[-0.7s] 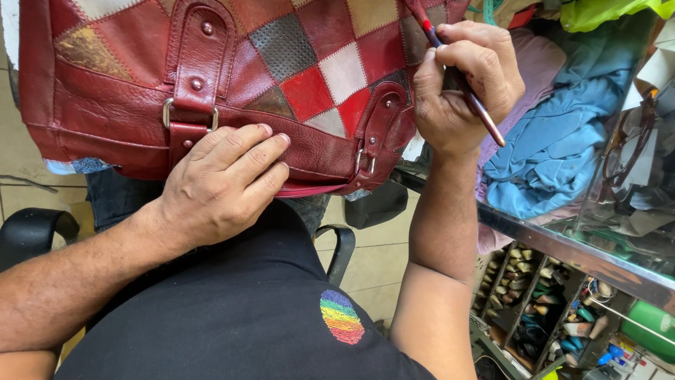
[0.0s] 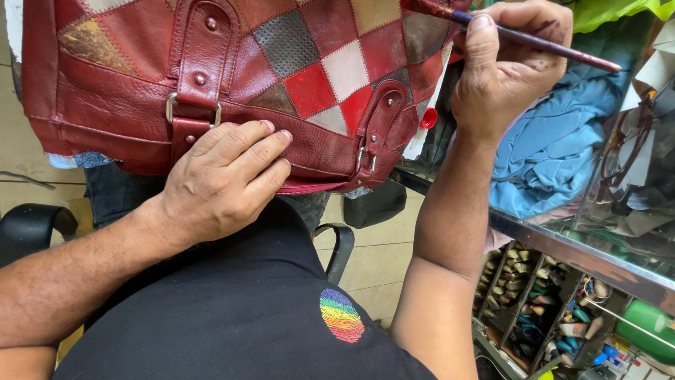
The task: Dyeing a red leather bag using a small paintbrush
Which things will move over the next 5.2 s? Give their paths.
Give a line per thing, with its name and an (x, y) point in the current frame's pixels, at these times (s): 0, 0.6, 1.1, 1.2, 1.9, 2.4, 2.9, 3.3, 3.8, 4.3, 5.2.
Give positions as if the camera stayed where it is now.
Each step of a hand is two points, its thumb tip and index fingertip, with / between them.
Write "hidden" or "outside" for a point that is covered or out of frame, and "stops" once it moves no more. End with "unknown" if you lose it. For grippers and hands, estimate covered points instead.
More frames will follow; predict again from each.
small paintbrush: (512, 35) (531, 47) (443, 89) (431, 88) (408, 66) (411, 73) (420, 78) (417, 80) (416, 73) (415, 53) (422, 70)
right hand: (486, 13)/(505, 23) (495, 14)/(511, 26) (432, 58)/(434, 64) (428, 59)/(426, 66) (415, 28)/(412, 25) (419, 35)/(415, 34) (426, 44)/(419, 50) (425, 49)/(418, 53) (427, 43)/(417, 44) (427, 16)/(418, 16) (429, 47)/(420, 49)

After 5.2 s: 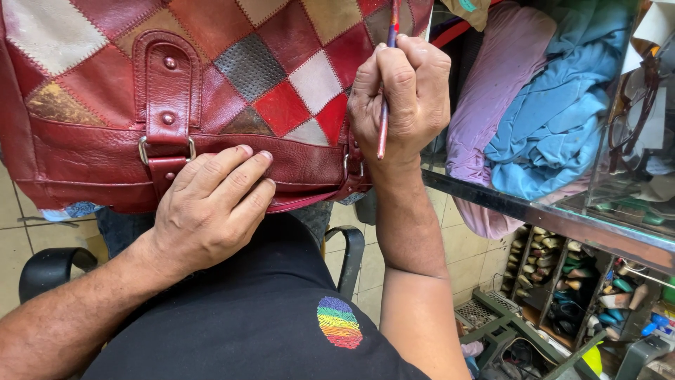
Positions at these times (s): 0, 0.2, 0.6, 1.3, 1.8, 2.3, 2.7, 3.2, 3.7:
small paintbrush: (388, 74) (385, 78) (397, 73) (492, 36) (482, 23) (494, 26) (463, 53) (442, 44) (446, 34)
left hand: (266, 191)/(270, 185) (262, 190)/(269, 185) (263, 189)/(270, 184) (262, 189)/(269, 186) (259, 187)/(267, 186) (259, 188)/(267, 186) (259, 188)/(267, 186) (274, 211)/(266, 199) unknown
right hand: (391, 49)/(381, 53) (378, 51)/(376, 59) (391, 47)/(387, 52) (462, 14)/(481, 21) (445, 2)/(462, 17) (457, 2)/(469, 18) (431, 21)/(435, 33) (426, 16)/(429, 32) (426, 6)/(428, 22)

